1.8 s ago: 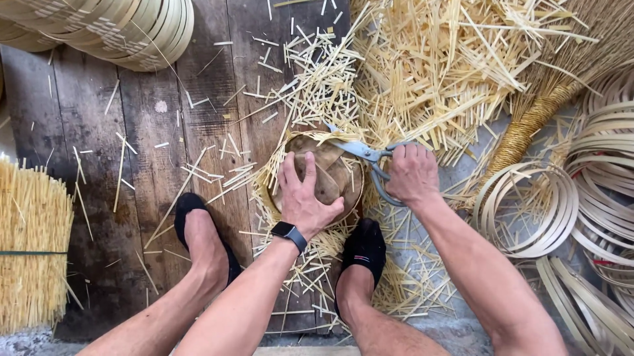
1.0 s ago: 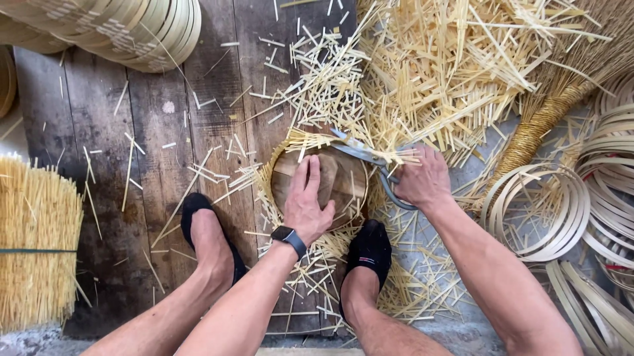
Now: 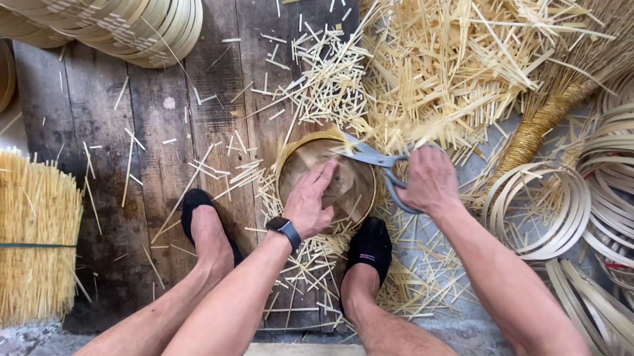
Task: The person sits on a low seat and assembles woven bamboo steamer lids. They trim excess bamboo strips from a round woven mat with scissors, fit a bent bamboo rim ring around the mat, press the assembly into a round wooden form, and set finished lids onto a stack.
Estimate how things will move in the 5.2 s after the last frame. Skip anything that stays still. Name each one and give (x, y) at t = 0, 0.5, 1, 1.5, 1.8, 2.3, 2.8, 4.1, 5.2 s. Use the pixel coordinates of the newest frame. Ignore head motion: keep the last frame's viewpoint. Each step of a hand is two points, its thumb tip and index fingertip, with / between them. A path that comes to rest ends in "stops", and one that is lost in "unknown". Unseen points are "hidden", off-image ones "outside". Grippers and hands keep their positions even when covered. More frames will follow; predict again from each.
large metal scissors: (382, 161) (374, 158) (387, 159) (398, 158) (378, 161) (457, 129) stops
round wooden form with handle: (326, 182) (325, 181) (322, 182) (323, 183) (323, 188) (326, 187) (335, 192) (332, 208) (398, 177)
round woven bamboo lid: (278, 173) (274, 175) (270, 176) (271, 178) (272, 180) (368, 186) (375, 182) (332, 172) (308, 111)
left hand: (327, 208)/(334, 158) (349, 200)/(337, 168) (346, 214)/(343, 183) (336, 216)/(336, 208) (320, 222)/(319, 221) (319, 140)/(310, 141) (313, 141)/(305, 138) (317, 200)/(316, 180) (285, 169)/(295, 153)
right hand: (389, 178)/(418, 160) (390, 169)/(414, 162) (410, 166)/(421, 163) (407, 174)/(428, 173) (398, 171)/(414, 164) (386, 181)/(399, 165) (375, 195)/(382, 195) (354, 192)/(362, 188) (405, 171)/(443, 145)

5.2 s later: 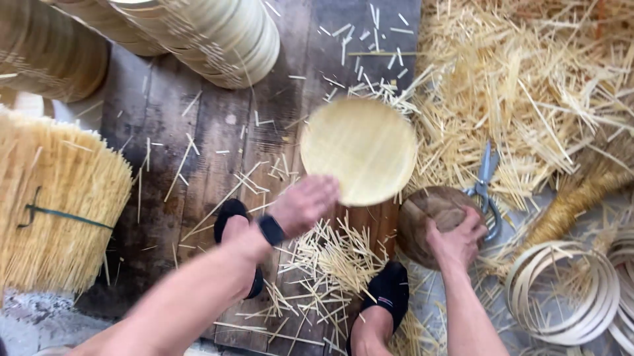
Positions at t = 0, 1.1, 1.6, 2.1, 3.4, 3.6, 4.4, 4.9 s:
round wooden form with handle: (438, 225) (440, 228) (443, 290) (443, 290) (470, 254) (473, 255) (323, 222) (323, 222)
left hand: (325, 197)/(338, 185) (157, 86)/(171, 86) (222, 152)/(240, 154) (311, 255)/(309, 254) unknown
right hand: (429, 224)/(469, 208) (430, 226)/(478, 217) outside outside (432, 224)/(492, 209) (449, 230)/(488, 215) (397, 235)/(395, 229) (390, 234)/(387, 231)

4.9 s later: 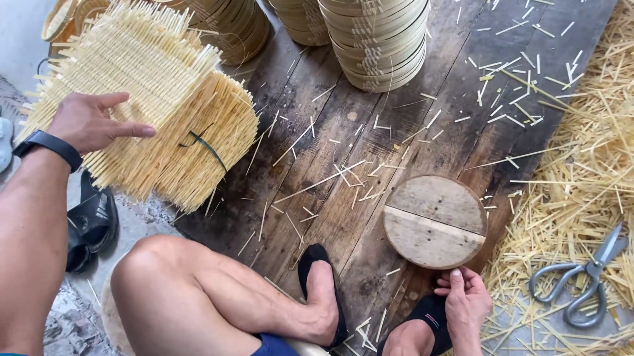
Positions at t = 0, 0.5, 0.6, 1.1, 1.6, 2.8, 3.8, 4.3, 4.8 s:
square woven bamboo mat: (131, 79) (123, 78) (125, 78) (120, 74) hidden (417, 218) (439, 230) stops
bamboo rim ring: hidden hidden hidden hidden hidden hidden (493, 296) (497, 264) (500, 270)
left hand: (152, 137)/(117, 97) (140, 126)/(118, 97) (142, 126)/(115, 96) (158, 115)/(137, 94) (281, 124)/(302, 95) (388, 199)/(386, 191) (452, 205)/(438, 231) (436, 194)/(439, 219) (453, 188)/(455, 210)
right hand: (457, 272)/(453, 269) (460, 271)/(457, 268) (460, 272)/(458, 269) (460, 272)/(457, 269) (460, 268)/(455, 260) (585, 330)/(617, 339) outside (632, 347)/(578, 329) outside/(585, 299)

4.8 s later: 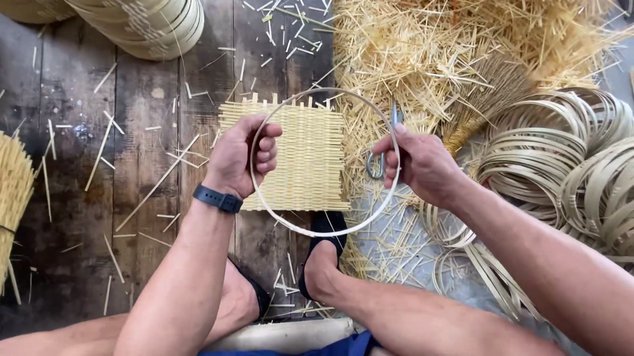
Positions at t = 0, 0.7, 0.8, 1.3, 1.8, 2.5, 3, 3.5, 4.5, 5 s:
square woven bamboo mat: (287, 156) (287, 156) (287, 156) (287, 156) (287, 156) (287, 156) (287, 156) (287, 156) (288, 150) (276, 173)
bamboo rim ring: (325, 162) (293, 151) (289, 146) (289, 110) (296, 114) (271, 158) (272, 161) (275, 168) (283, 161) (276, 175)
left hand: (258, 114)/(270, 133) (239, 132)/(239, 131) (243, 143)/(237, 131) (159, 162)/(194, 114) (171, 162)/(208, 115) (221, 155)/(218, 147) (224, 156)/(220, 153) (227, 155)/(223, 155) (278, 112)/(282, 115) (278, 119)/(274, 133)
right hand: (401, 124)/(379, 150) (338, 152)/(337, 149) (335, 154)/(336, 147) (341, 127)/(344, 115) (345, 129)/(346, 118) (316, 157)/(318, 154) (317, 158)/(319, 154) (321, 162)/(325, 159) (253, 200)/(251, 169) (287, 123)/(288, 129)

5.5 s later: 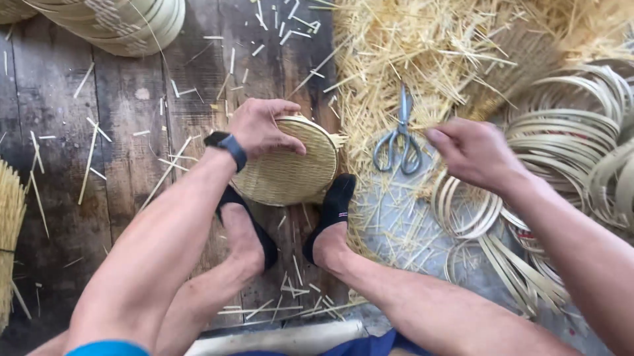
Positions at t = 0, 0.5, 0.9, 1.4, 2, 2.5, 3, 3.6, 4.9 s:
large metal scissors: (401, 133) (395, 130) (399, 154) (472, 166) (354, 154) (357, 156) (366, 151) (356, 144) (353, 152)
round wooden form with handle: hidden (293, 165) (290, 159) (292, 159) (305, 167) (308, 171) (309, 170) (312, 166) (301, 175)
square woven bamboo mat: (285, 161) (291, 161) (289, 156) (292, 157) (304, 165) (308, 171) (307, 169) (311, 165) (300, 173)
bamboo rim ring: (285, 161) (293, 167) (290, 160) (292, 160) (305, 168) (308, 172) (309, 170) (312, 166) (301, 175)
left hand: (302, 152)/(296, 113) (303, 217)/(294, 179) (305, 169)/(297, 129) (307, 167)/(309, 133) (327, 184)/(313, 156) (322, 195)/(323, 164) (327, 195)/(314, 142) (325, 187)/(302, 139) (293, 195)/(315, 165)
right hand: (425, 137)/(424, 139) (377, 161)/(397, 150) (384, 176)/(386, 169) (436, 168)/(430, 178) (359, 174)/(374, 161) (373, 159)/(379, 160) (378, 158)/(389, 155) (367, 153)/(381, 149) (370, 157)/(377, 156)

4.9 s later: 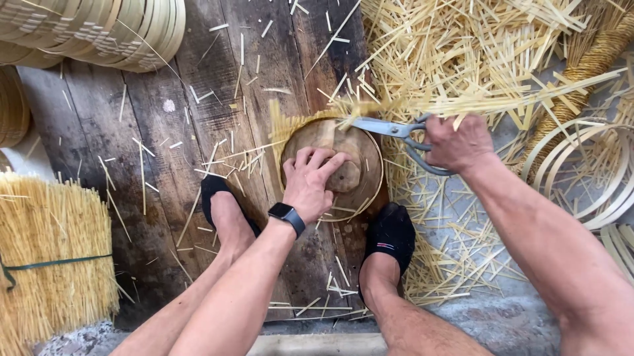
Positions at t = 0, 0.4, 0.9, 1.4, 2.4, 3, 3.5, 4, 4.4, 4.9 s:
large metal scissors: (402, 132) (398, 135) (403, 131) (404, 136) (390, 142) (461, 94) stops
round wooden form with handle: (332, 168) (331, 171) (328, 168) (334, 170) (332, 181) (338, 171) (338, 172) (338, 178) (343, 163) (338, 189)
square woven bamboo mat: (330, 166) (331, 170) (328, 168) (334, 170) (332, 181) (338, 171) (338, 172) (338, 178) (343, 163) (335, 187)
bamboo rim ring: (332, 168) (331, 171) (328, 168) (334, 170) (332, 181) (338, 171) (338, 172) (338, 178) (343, 163) (335, 187)
left hand: (325, 192)/(346, 156) (343, 209)/(352, 164) (349, 205)/(345, 191) (353, 194)/(340, 139) (326, 203)/(361, 168) (334, 127)/(319, 114) (347, 117)/(335, 117) (297, 164)/(293, 162) (303, 184)/(310, 186) (306, 199)/(307, 185)
right hand: (429, 133)/(440, 130) (427, 135)/(439, 135) (433, 135)/(446, 132) (417, 145)/(440, 132) (416, 150)/(432, 146) (391, 163)/(398, 156) (384, 165)/(389, 163) (385, 181)/(388, 178) (385, 193)/(381, 188) (375, 192)/(400, 176)

